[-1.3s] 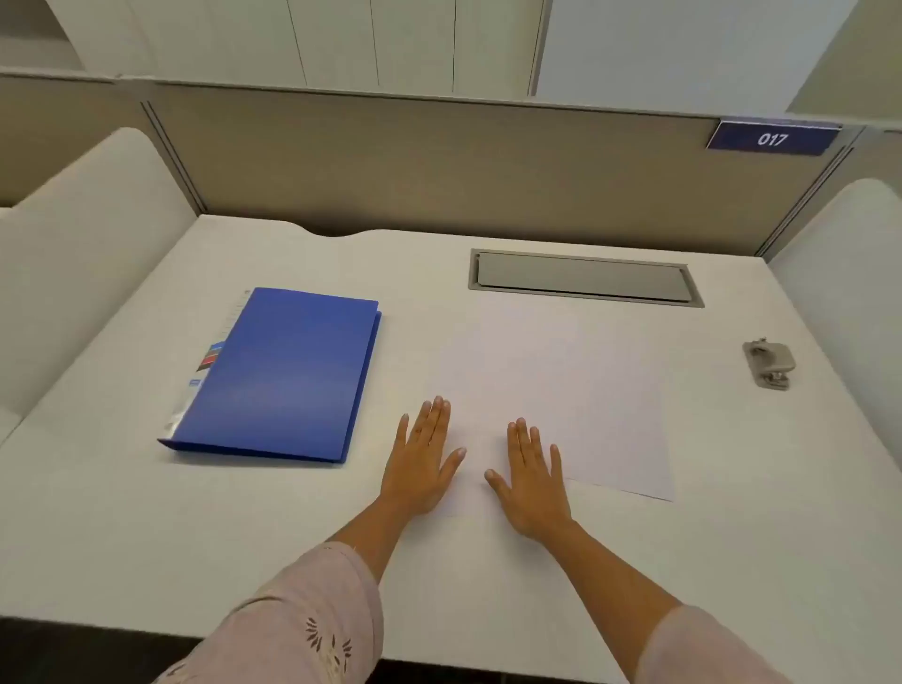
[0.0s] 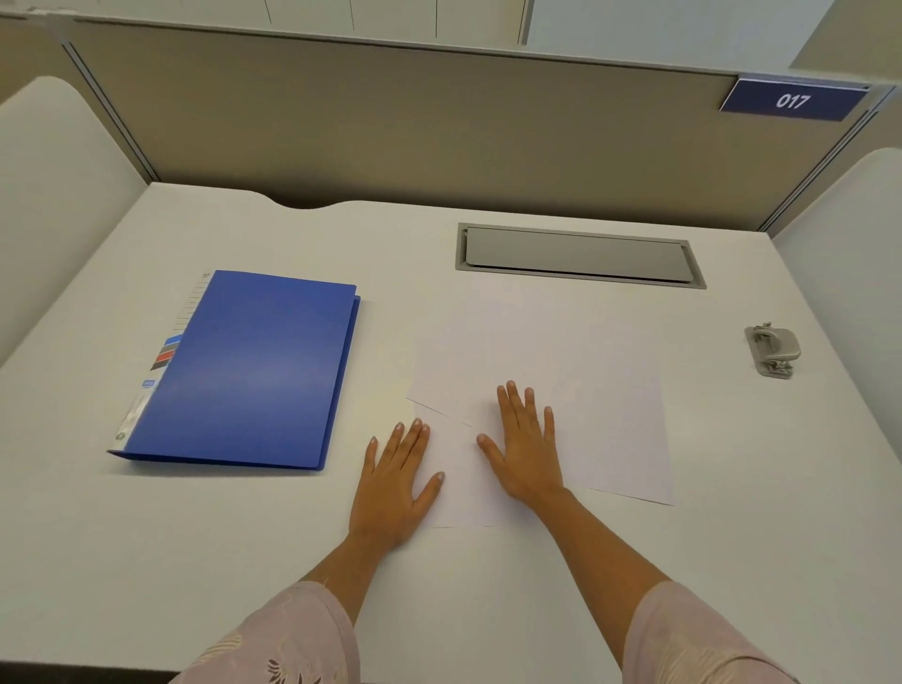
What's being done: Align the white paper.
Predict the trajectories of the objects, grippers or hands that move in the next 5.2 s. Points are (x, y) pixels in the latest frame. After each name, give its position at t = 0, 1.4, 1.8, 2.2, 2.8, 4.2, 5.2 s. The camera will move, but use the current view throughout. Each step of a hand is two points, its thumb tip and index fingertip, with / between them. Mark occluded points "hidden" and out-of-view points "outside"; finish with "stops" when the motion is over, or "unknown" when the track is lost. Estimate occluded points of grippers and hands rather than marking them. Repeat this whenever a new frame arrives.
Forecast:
white paper sheets: (536, 406) (534, 414) (538, 410) (538, 414) (534, 423) (488, 425) (486, 445)
left hand: (438, 472)/(421, 423) (438, 473)/(423, 425) (439, 466)/(420, 420) (477, 427)/(446, 366) (490, 480)/(463, 406) (476, 508)/(457, 455) (457, 446)/(397, 422)
right hand: (485, 433)/(506, 389) (513, 419)/(558, 394) (517, 425)/(528, 391) (545, 446)/(604, 408) (540, 474)/(626, 433) (563, 467)/(515, 430) (450, 546)/(458, 483)

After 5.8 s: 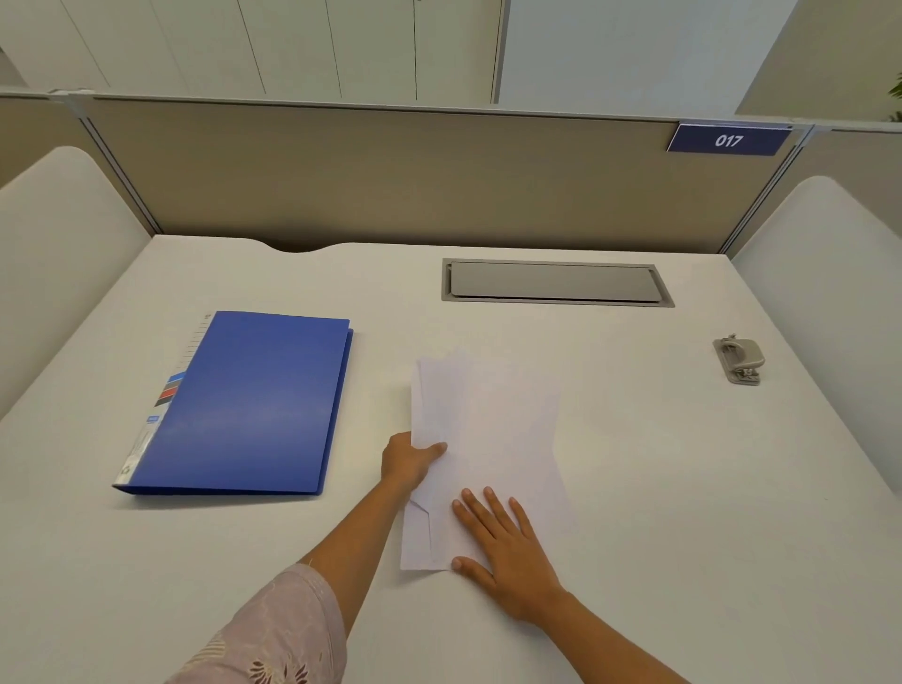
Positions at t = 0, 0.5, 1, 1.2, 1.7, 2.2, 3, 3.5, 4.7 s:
white paper sheets: (485, 458) (477, 434) (485, 418) (486, 372) (501, 338) (502, 339) (495, 405) (497, 392) (497, 386)
left hand: (445, 439)/(428, 440) (441, 406)/(434, 406) (443, 403)/(440, 393) (442, 377)/(437, 378) (436, 356)/(439, 354) (436, 348)/(444, 347) (452, 366)/(443, 354) (457, 372)/(447, 357) (457, 382)/(444, 367)
right hand: (457, 552)/(458, 497) (528, 431)/(556, 428) (530, 420)/(553, 387) (539, 410)/(548, 386) (558, 380)/(558, 366) (557, 373)/(545, 371) (543, 383)/(554, 366) (540, 390)/(541, 387) (533, 402)/(532, 397)

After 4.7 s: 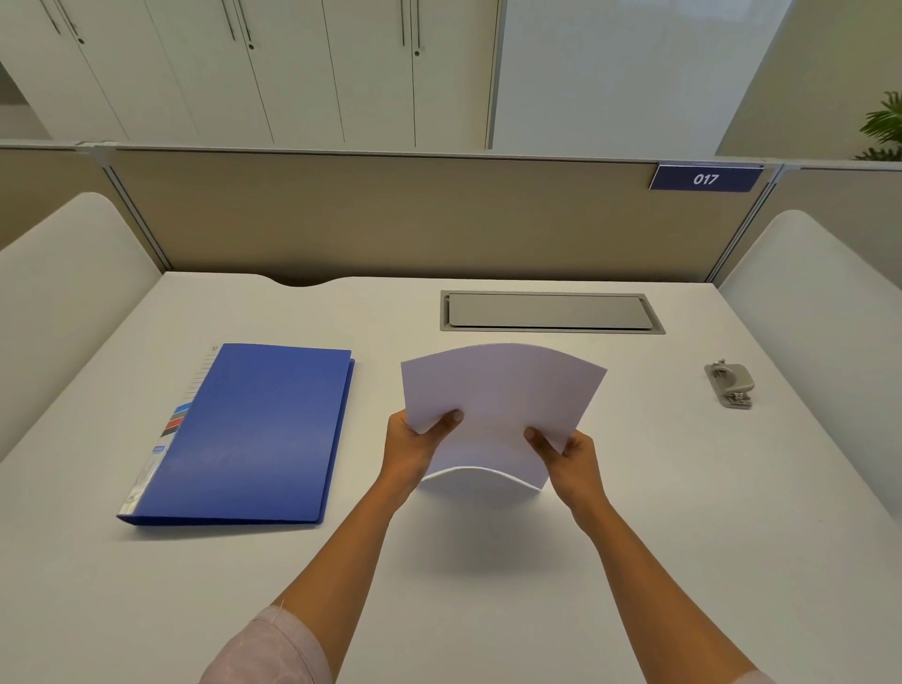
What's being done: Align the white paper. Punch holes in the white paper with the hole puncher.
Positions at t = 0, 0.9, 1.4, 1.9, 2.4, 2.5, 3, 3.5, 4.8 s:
white paper sheets: (493, 412) (491, 419) (478, 446) (474, 469) stops
left hand: (454, 408)/(442, 394) (452, 426)/(440, 413) (445, 438)/(431, 438) (445, 465)/(426, 462) (445, 467)/(425, 463) (442, 466)/(418, 456) (475, 487)/(465, 442) (503, 484)/(486, 441) (567, 435)/(547, 399)
right hand: (528, 427)/(528, 422) (527, 440)/(526, 434) (520, 456)/(523, 449) (512, 476)/(525, 460) (529, 491)/(543, 456) (522, 501)/(535, 460) (520, 511)/(534, 467) (540, 487)/(546, 452) (748, 380)/(747, 371)

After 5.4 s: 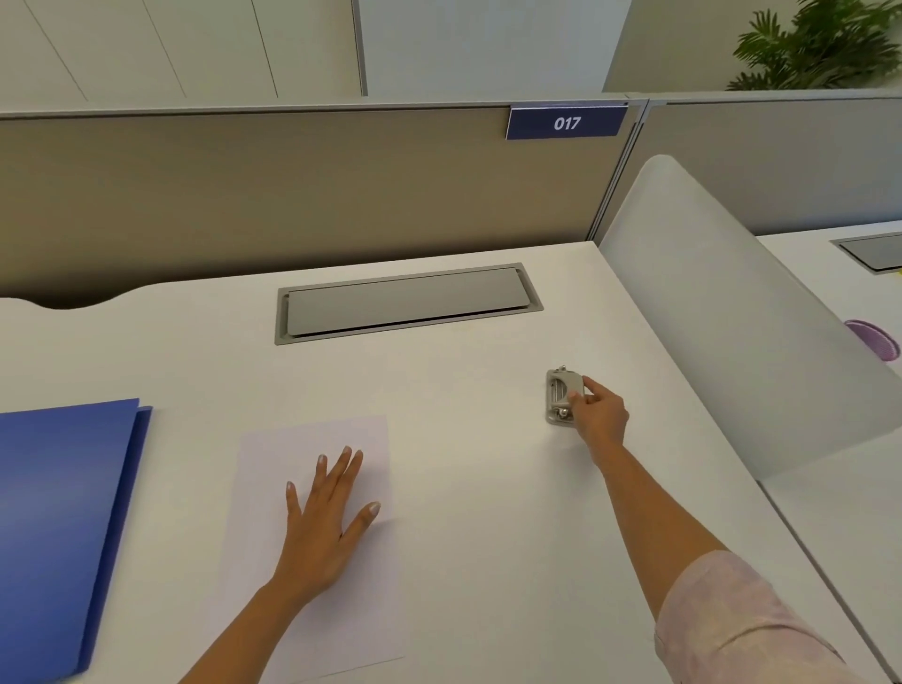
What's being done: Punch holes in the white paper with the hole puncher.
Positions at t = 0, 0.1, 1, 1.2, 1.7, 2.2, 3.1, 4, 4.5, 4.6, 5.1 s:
white paper sheets: (310, 539) (310, 539) (310, 539) (310, 539) (316, 542) (315, 542) (280, 501) (273, 493) (271, 557) (283, 566) (260, 582)
gray metal hole puncher: (565, 396) (551, 409) (431, 551) (420, 565) (411, 571) (409, 574) (398, 598) (398, 598) (398, 598) (398, 598) (358, 589)
left hand: (373, 503)/(357, 451) (354, 515)/(335, 461) (286, 593)/(197, 569) (295, 599)/(200, 576) (310, 605)/(215, 591) (261, 547)/(178, 569) (177, 539)/(188, 536) (175, 551)/(181, 528) (195, 584)/(192, 575) (209, 590)/(207, 582) (189, 602)/(189, 597)
right hand: (575, 395)/(582, 380) (563, 407)/(571, 390) (448, 544)/(458, 513) (439, 555)/(449, 523) (430, 559)/(442, 526) (430, 562)/(438, 527) (326, 515)/(373, 462) (333, 518)/(327, 509) (436, 542)/(449, 526) (436, 552)/(446, 545) (396, 551)/(397, 547)

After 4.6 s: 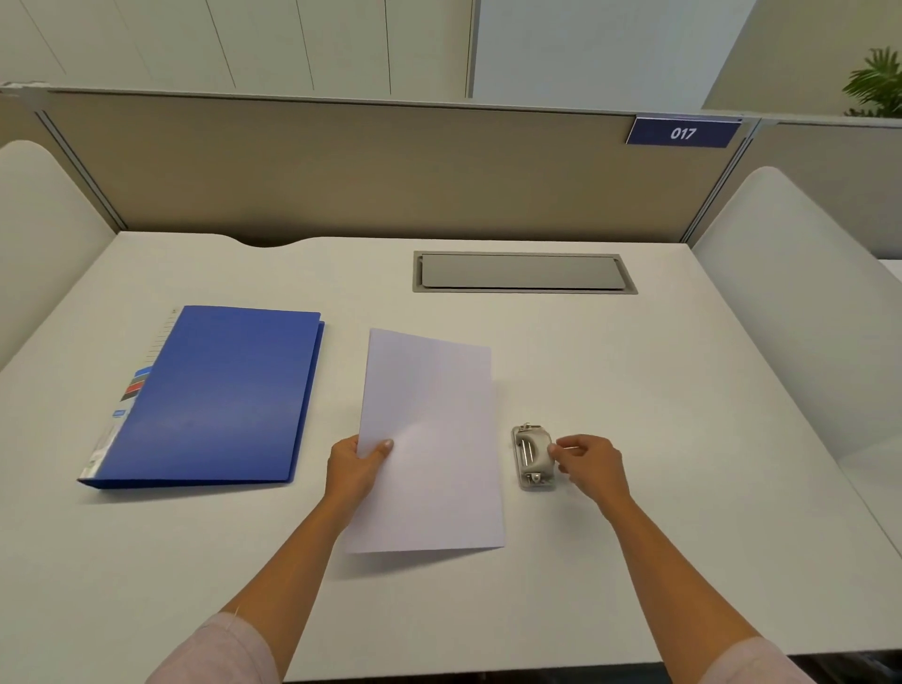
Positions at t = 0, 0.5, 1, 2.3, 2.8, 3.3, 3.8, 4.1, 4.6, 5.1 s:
white paper sheets: (427, 441) (408, 451) (417, 448) (425, 454) (425, 459) stops
gray metal hole puncher: (533, 457) (502, 447) stops
left hand: (388, 436)/(378, 438) (372, 444)/(364, 446) (380, 441)/(371, 442) (391, 447)/(379, 447) (392, 452)/(381, 453) stops
right hand: (549, 448)/(555, 448) (517, 444)/(517, 441) (508, 440)/(509, 437) (507, 440)/(510, 438) (506, 440)/(509, 439) (497, 433)/(511, 436) (497, 436)/(510, 438) (499, 441)/(514, 447) (501, 445)/(518, 452) (503, 436)/(526, 444)

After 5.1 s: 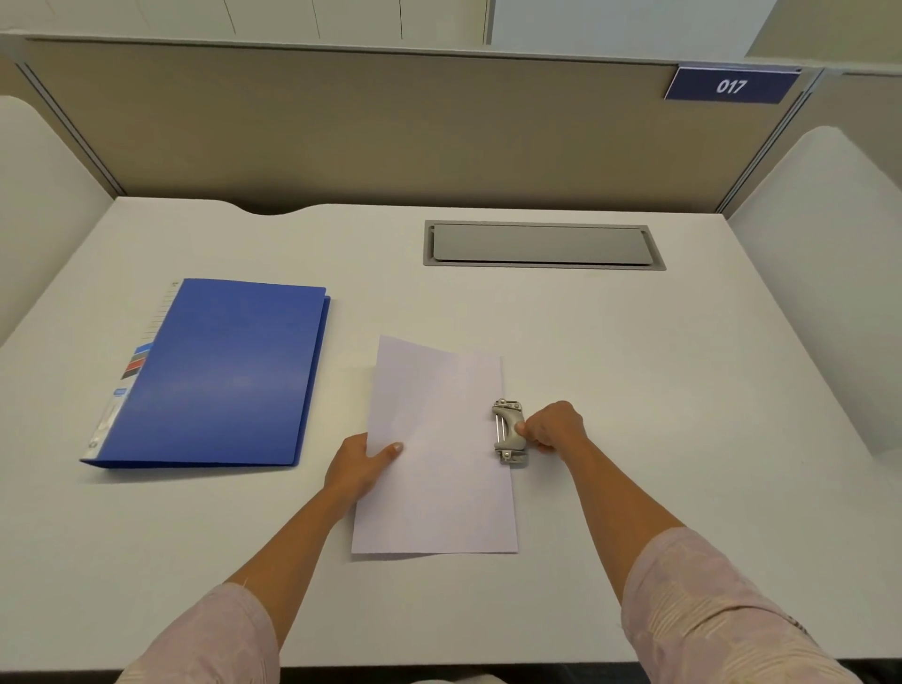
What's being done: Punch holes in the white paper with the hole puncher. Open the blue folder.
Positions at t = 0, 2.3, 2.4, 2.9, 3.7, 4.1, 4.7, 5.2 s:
white paper sheets: (438, 447) hidden (413, 395) (333, 389) (405, 460) (404, 465) (429, 430) (445, 415)
blue ring folder: (217, 372) (217, 372) (217, 372) (217, 372) (217, 372) (218, 377) (225, 359) (256, 380)

